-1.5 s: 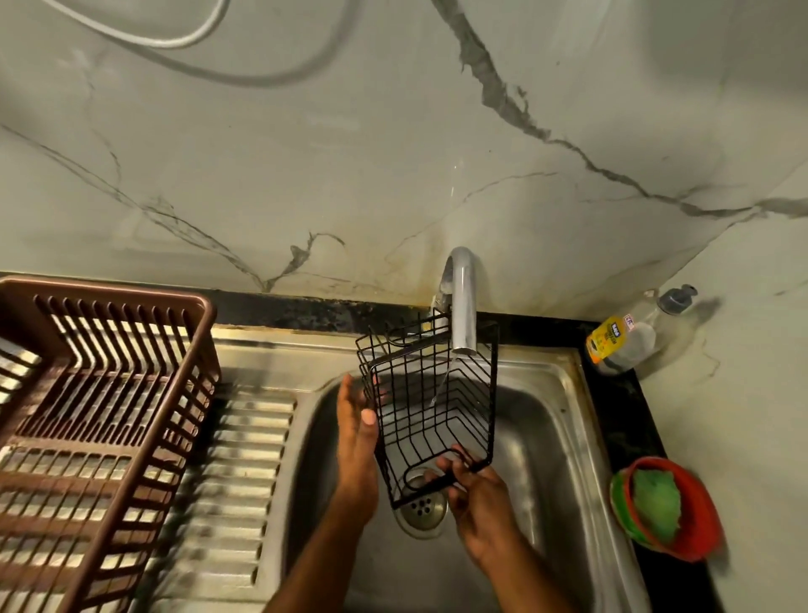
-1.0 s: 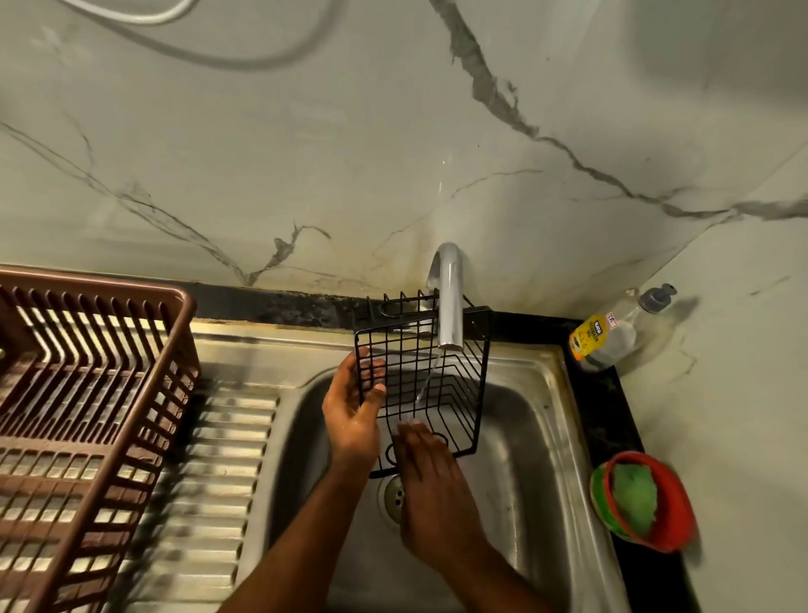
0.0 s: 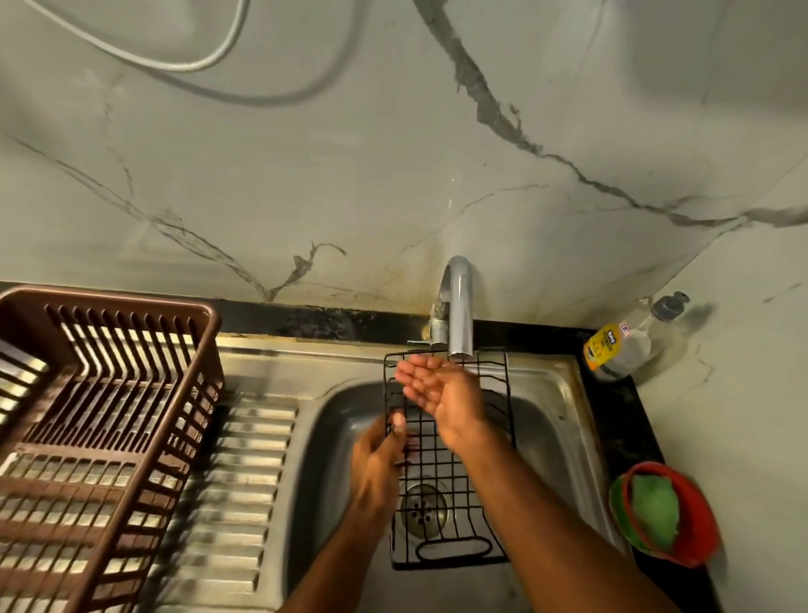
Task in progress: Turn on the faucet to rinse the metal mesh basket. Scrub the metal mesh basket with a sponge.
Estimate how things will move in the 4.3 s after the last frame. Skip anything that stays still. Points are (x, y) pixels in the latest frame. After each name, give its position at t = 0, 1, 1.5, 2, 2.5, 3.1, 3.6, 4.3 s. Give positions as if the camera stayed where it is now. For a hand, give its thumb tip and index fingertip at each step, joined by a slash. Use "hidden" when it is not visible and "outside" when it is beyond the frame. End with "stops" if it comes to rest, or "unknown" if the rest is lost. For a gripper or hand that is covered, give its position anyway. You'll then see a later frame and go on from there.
black wire mesh basket: (448, 460) (428, 454) (420, 444) (443, 485) (440, 489) (434, 488) (442, 498) (459, 538)
left hand: (401, 416)/(414, 418) (406, 401)/(386, 410) (403, 404)/(386, 411) (404, 446)/(408, 462) (400, 446)/(403, 464) (396, 446)/(397, 456) (405, 451)/(405, 456) (425, 487)/(422, 502)
right hand: (420, 376)/(406, 362) (440, 482)/(423, 437) (423, 510)/(423, 457) (436, 335)/(438, 323) (411, 336)/(414, 333) (458, 344)/(458, 327) (483, 452)/(479, 429) (645, 492)/(651, 489)

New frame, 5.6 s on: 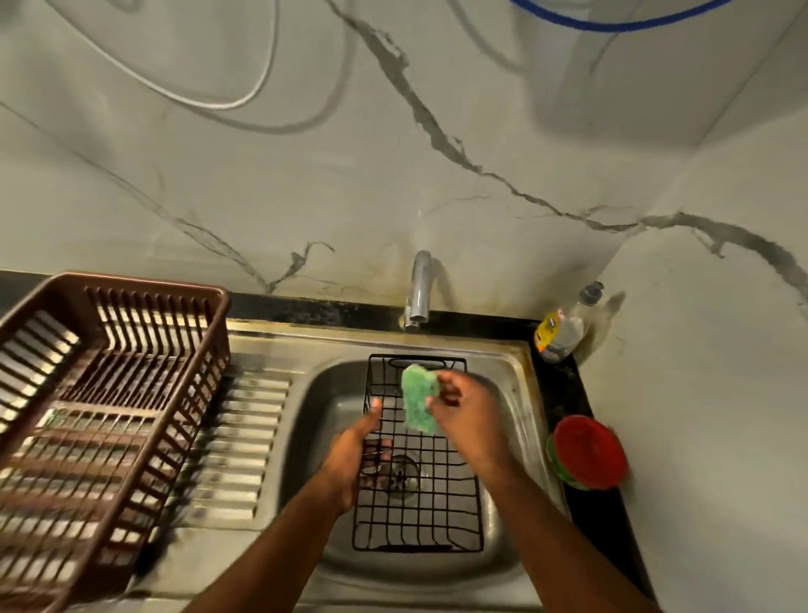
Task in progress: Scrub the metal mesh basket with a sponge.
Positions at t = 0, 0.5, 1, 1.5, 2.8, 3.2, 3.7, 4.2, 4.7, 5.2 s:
black wire mesh basket: (418, 455) (416, 429) (421, 429) (417, 422) (412, 407) (428, 417) (421, 428) (410, 440) (407, 438) (389, 444)
green sponge: (420, 398) (385, 451) (407, 392) (417, 378) (376, 433) (383, 411) (386, 379) (401, 373) hidden hidden
left hand: (379, 403)/(389, 428) (374, 386)/(388, 413) (383, 380)/(395, 409) (380, 383)/(392, 409) (371, 372)/(379, 403) (377, 384)/(382, 391) (388, 395)/(390, 392) (379, 392)/(364, 394) (377, 373)/(376, 399) (378, 369)/(374, 404)
right hand: (431, 397)/(432, 372) (385, 455)/(382, 445) (415, 397)/(406, 371) (420, 389)/(421, 366) (378, 448)/(370, 426) (379, 407)/(373, 398) (391, 376)/(385, 362) (409, 377)/(406, 361) (411, 401)/(411, 397) (434, 399)/(429, 400)

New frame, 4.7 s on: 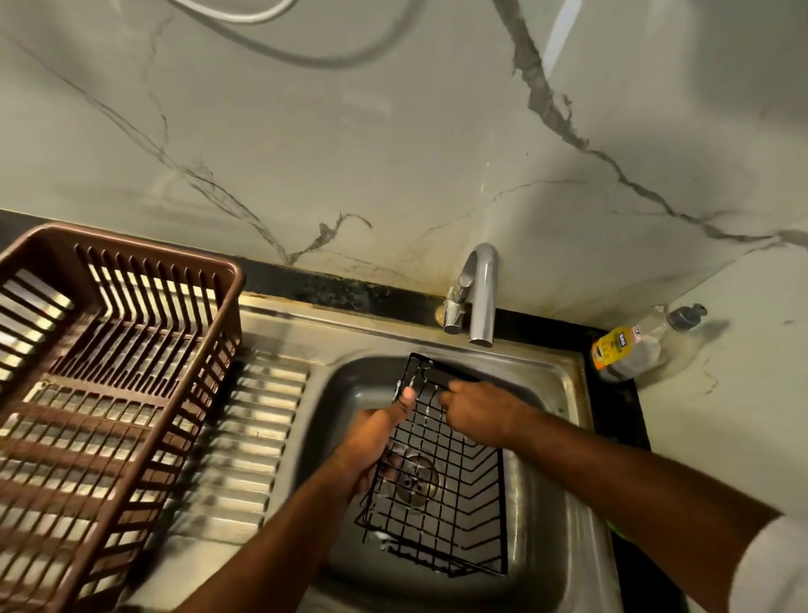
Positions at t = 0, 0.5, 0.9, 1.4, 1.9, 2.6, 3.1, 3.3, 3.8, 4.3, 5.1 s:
black wire mesh basket: (442, 470) (420, 475) (425, 465) (430, 450) (440, 449) (452, 449) (440, 430) (446, 435) (448, 438) (426, 445) (438, 469)
green sponge: hidden hidden hidden hidden (430, 506) (447, 396) (437, 458) (415, 513) (401, 518) (486, 476) (484, 418)
left hand: (413, 389)/(407, 414) (417, 389)/(403, 416) (438, 401)/(394, 387) (437, 403)/(390, 382) (443, 414)/(397, 381) (426, 409)/(402, 406) (402, 397)/(410, 405) (419, 413)/(399, 384) (422, 421)/(415, 387) (386, 417)/(400, 419) (427, 410)/(450, 429)
right hand: (446, 417)/(445, 410) (471, 416)/(464, 415) (446, 433)/(455, 442) (443, 444)/(444, 442) (440, 500)/(423, 486) (466, 411)/(451, 398) (444, 460)/(434, 447) (425, 521)/(420, 507) (407, 516)/(392, 505) (496, 483)/(488, 447) (498, 429)/(496, 399)

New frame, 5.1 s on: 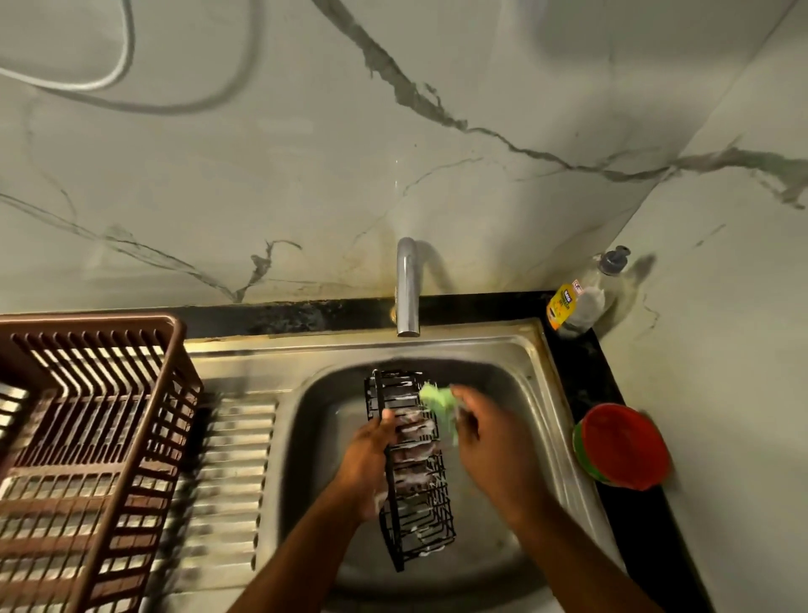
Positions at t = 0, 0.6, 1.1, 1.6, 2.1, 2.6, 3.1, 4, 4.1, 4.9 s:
black wire mesh basket: (410, 465) (407, 457) (406, 463) (426, 455) (439, 460) (413, 484) (407, 469) (394, 474) (399, 473) (394, 450)
green sponge: (439, 404) (408, 519) (457, 404) (405, 365) (425, 456) (436, 405) (392, 424) (456, 387) (469, 377) (449, 412)
left hand: (388, 411)/(416, 423) (353, 398)/(396, 407) (379, 417)/(401, 422) (406, 464)/(418, 469) (430, 484)/(437, 476) (394, 392)/(418, 429) (390, 437)/(384, 474) (320, 446)/(312, 477) (325, 446)/(313, 478) (315, 437)/(305, 465)
right hand: (454, 412)/(447, 384) (425, 547)/(396, 532) (474, 419)/(465, 391) (421, 370)/(405, 350) (448, 492)/(424, 449) (450, 422)/(445, 392) (413, 430)/(393, 409) (474, 404)/(468, 378) (485, 391)/(479, 364) (468, 426)/(453, 401)

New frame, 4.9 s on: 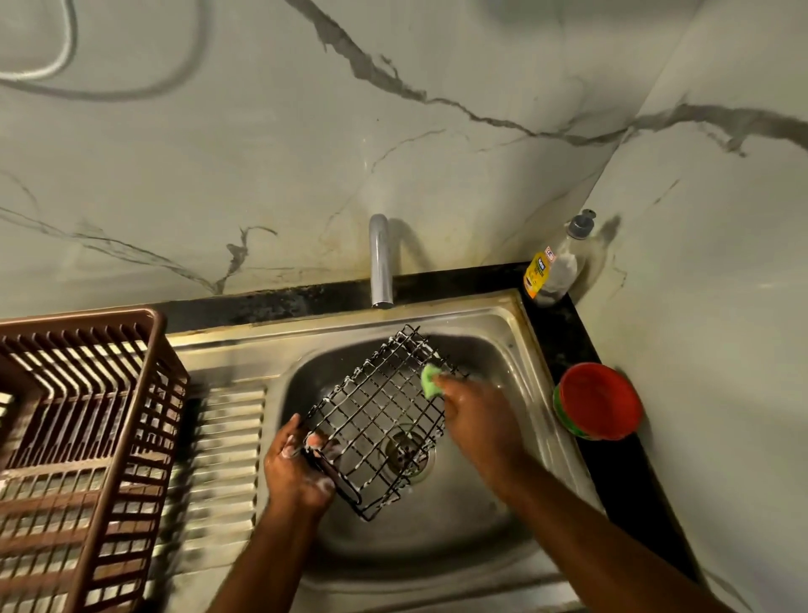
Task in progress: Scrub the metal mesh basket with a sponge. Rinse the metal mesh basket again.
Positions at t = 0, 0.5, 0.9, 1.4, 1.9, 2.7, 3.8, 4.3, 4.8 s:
black wire mesh basket: (381, 422) (384, 431) (375, 431) (391, 418) (406, 435) (406, 434) (396, 440) (436, 423) (428, 422)
green sponge: (432, 380) (469, 352) (445, 379) (479, 361) (464, 366) (516, 364) (579, 379) (573, 397) (581, 399)
left hand: (303, 416)/(295, 442) (302, 424)/(296, 449) (300, 415)/(297, 450) (305, 406)/(302, 444) (336, 406)/(351, 424) (339, 377)/(345, 402) (329, 409)/(343, 417) (377, 391)/(389, 411) (373, 400)/(398, 416)
right hand: (450, 392)/(434, 370) (481, 359)/(480, 340) (455, 402)/(456, 378) (487, 349)/(475, 348) (459, 352)/(442, 351) (529, 367)/(528, 351) (594, 397)/(588, 375) (581, 412)/(576, 394) (581, 391)/(572, 386)

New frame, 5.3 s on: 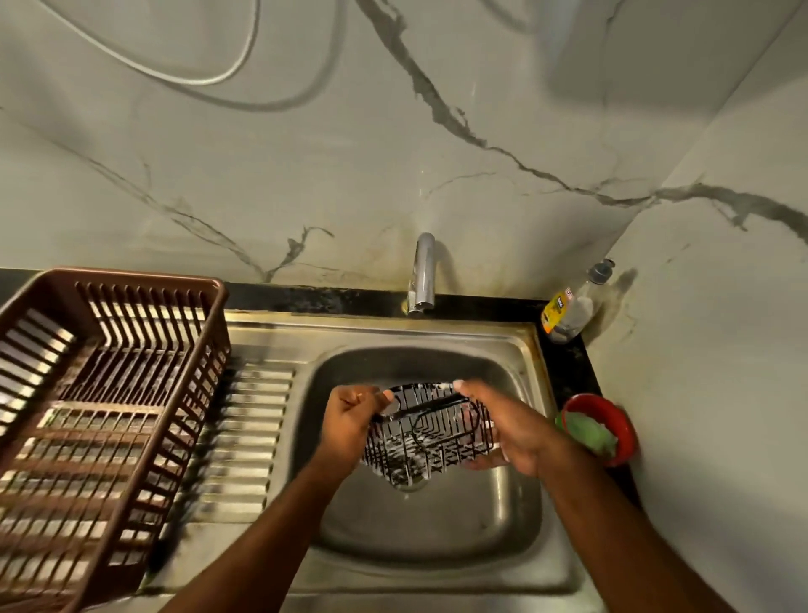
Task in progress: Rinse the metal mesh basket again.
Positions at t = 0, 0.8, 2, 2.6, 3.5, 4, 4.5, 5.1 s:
black wire mesh basket: (427, 432) (408, 426) (408, 444) (415, 447) (428, 437) (420, 401) (416, 372) (416, 393)
left hand: (393, 391)/(372, 424) (360, 414)/(363, 383) (363, 405)/(360, 376) (379, 400)/(372, 374) (387, 399)/(389, 361) (397, 384)/(383, 328) (423, 365)/(406, 322) (412, 313)/(402, 342)
right hand: (458, 382)/(448, 405) (470, 448)/(462, 413) (387, 303)/(411, 311) (406, 346)/(403, 336) (419, 333)/(408, 329) (442, 319)/(461, 317) (443, 329)/(421, 330) (410, 328)/(405, 347)

